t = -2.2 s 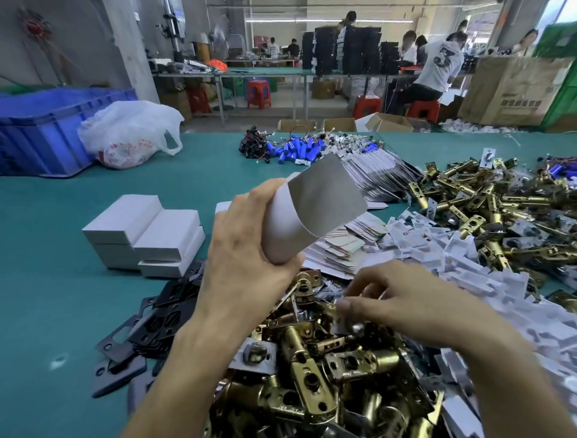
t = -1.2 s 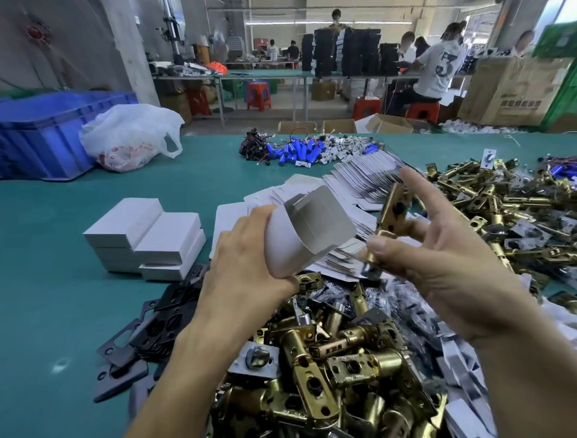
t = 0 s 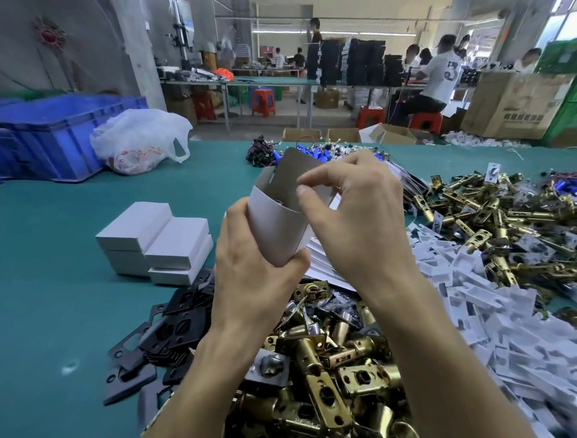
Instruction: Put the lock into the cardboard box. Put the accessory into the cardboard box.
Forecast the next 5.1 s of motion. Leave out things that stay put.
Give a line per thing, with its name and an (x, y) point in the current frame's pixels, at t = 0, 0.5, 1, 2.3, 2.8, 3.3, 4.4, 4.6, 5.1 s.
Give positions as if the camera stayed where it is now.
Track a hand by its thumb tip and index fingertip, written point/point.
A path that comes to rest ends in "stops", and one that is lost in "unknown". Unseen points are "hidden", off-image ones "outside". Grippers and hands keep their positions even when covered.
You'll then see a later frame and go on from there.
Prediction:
white cardboard box: (281, 217) (294, 210) (311, 232) (308, 234) (315, 238) stops
white plastic insert: hidden hidden hidden hidden (404, 261) (403, 211) hidden hidden hidden
left hand: (307, 250)/(264, 205) (325, 252)/(285, 209) (322, 268)/(317, 228) (334, 266)/(324, 239) (334, 274)/(324, 241) (334, 278)/(327, 242) (328, 279)/(318, 243) (327, 278)/(317, 243) (326, 275)/(318, 239)
right hand: (300, 187)/(294, 180) (302, 229)/(311, 199) (311, 246)/(320, 203) (467, 292)/(460, 288) (415, 263)/(409, 265) (404, 234)/(416, 199) (361, 203)/(326, 187) (360, 208)/(330, 191) (340, 239)/(329, 219)

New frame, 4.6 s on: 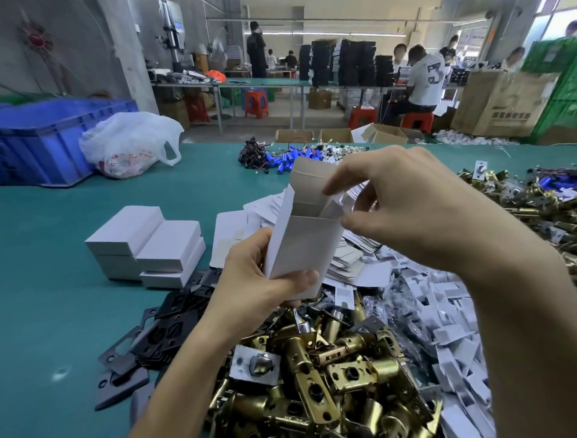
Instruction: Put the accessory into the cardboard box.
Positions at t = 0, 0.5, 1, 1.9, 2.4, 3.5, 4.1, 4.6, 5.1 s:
white cardboard box: (304, 242) (305, 239) (304, 232) (229, 198) (236, 201) (283, 226) (295, 236) (297, 242) (300, 243)
black strike plate: hidden hidden hidden hidden hidden (350, 255) (338, 178) (301, 199) (296, 207)
left hand: (316, 278)/(306, 243) (315, 274)/(306, 239) (312, 268)/(301, 236) (262, 226)/(238, 207) (263, 225)/(245, 210) (301, 257)/(284, 230) (309, 274)/(294, 239) (313, 277)/(300, 239) (317, 279)/(302, 240)
right hand: (346, 207)/(316, 191) (327, 238)/(316, 219) (302, 255)/(329, 183) (231, 313)/(238, 289) (241, 295)/(249, 293) (353, 253)/(350, 256) (347, 163)/(347, 160) (307, 195)/(305, 192) (310, 205)/(308, 209)

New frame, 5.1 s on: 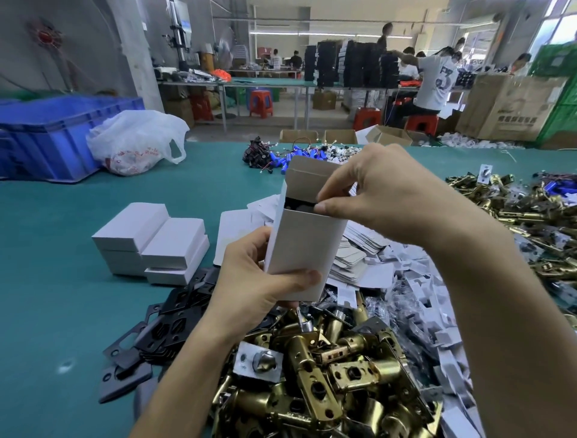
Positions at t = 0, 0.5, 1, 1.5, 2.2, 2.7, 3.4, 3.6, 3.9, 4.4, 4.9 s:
white cardboard box: (305, 242) (303, 245) (280, 231) (288, 234) (292, 237) (301, 244) (310, 257) (311, 259) (311, 260) (306, 253) (302, 251)
small bag of screws: hidden hidden hidden hidden hidden (382, 257) (300, 217) hidden hidden hidden hidden
left hand: (321, 278)/(306, 239) (321, 279)/(308, 239) (308, 262)/(291, 233) (316, 260)/(300, 231) (317, 268)/(307, 234) (321, 276)/(313, 239) (327, 289)/(321, 247) (329, 289)/(324, 249) (325, 290)/(322, 251) (327, 285)/(318, 250) (317, 279)/(312, 244)
right hand: (315, 205)/(313, 209) (318, 214)/(301, 214) (341, 269)/(334, 270) (379, 311)/(387, 299) (380, 298)/(376, 295) (398, 246)/(402, 240) (310, 213)/(293, 216) (317, 206)/(294, 223) (313, 209)/(292, 222) (289, 208)/(297, 239) (281, 253)/(262, 214)

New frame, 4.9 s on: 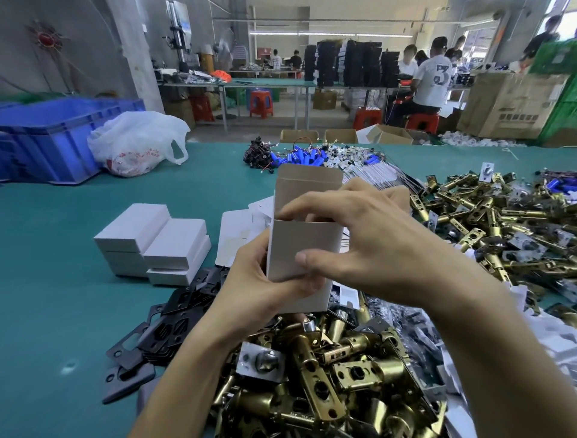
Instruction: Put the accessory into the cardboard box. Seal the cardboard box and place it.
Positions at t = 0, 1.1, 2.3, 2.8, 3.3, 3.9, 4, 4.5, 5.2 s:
white cardboard box: (305, 250) (305, 250) (315, 278) (323, 280) (322, 284) (326, 285) (326, 285) (321, 287) (324, 291)
left hand: (320, 279)/(314, 244) (326, 281)/(318, 247) (318, 245)/(314, 224) (331, 254)/(298, 233) (325, 252)/(293, 229) (329, 248)/(312, 215) (318, 239)/(316, 222) (294, 225)/(310, 223) (328, 268)/(312, 234)
right hand: (284, 252)/(264, 214) (291, 245)/(298, 228) (333, 251)/(323, 224) (351, 226)/(359, 198) (334, 237)/(339, 232) (342, 233)/(333, 222) (344, 234)/(332, 221) (338, 235)/(326, 218) (327, 255)/(323, 234)

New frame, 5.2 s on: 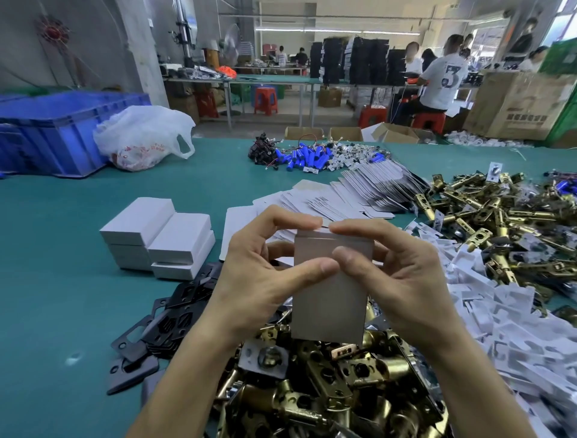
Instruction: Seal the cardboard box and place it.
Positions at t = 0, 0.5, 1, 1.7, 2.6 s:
white cardboard box: (331, 287) (337, 290) (342, 226) (172, 235) (174, 219)
left hand: (336, 264)/(320, 229) (340, 265)/(340, 234) (323, 259)/(315, 245) (173, 234)/(172, 246) (186, 235)/(169, 231)
right hand: (334, 251)/(330, 229) (347, 258)/(342, 231) (373, 200)/(380, 179) (360, 255)/(354, 249) (303, 226)/(314, 226)

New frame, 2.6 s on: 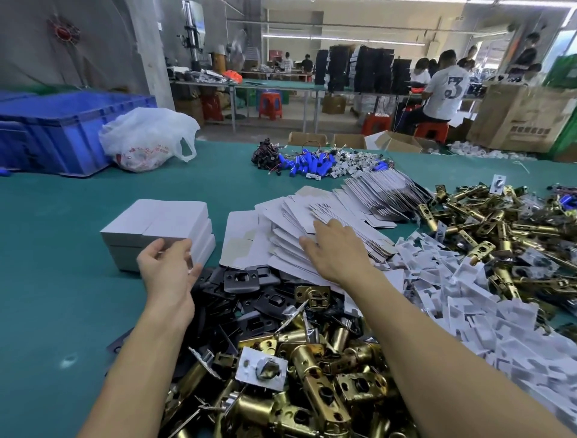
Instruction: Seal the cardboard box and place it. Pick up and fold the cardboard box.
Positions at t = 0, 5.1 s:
white cardboard box: (176, 222) (181, 234)
left hand: (187, 239)/(170, 234) (294, 222)/(282, 215)
right hand: (304, 234)/(316, 233) (316, 297)/(298, 253)

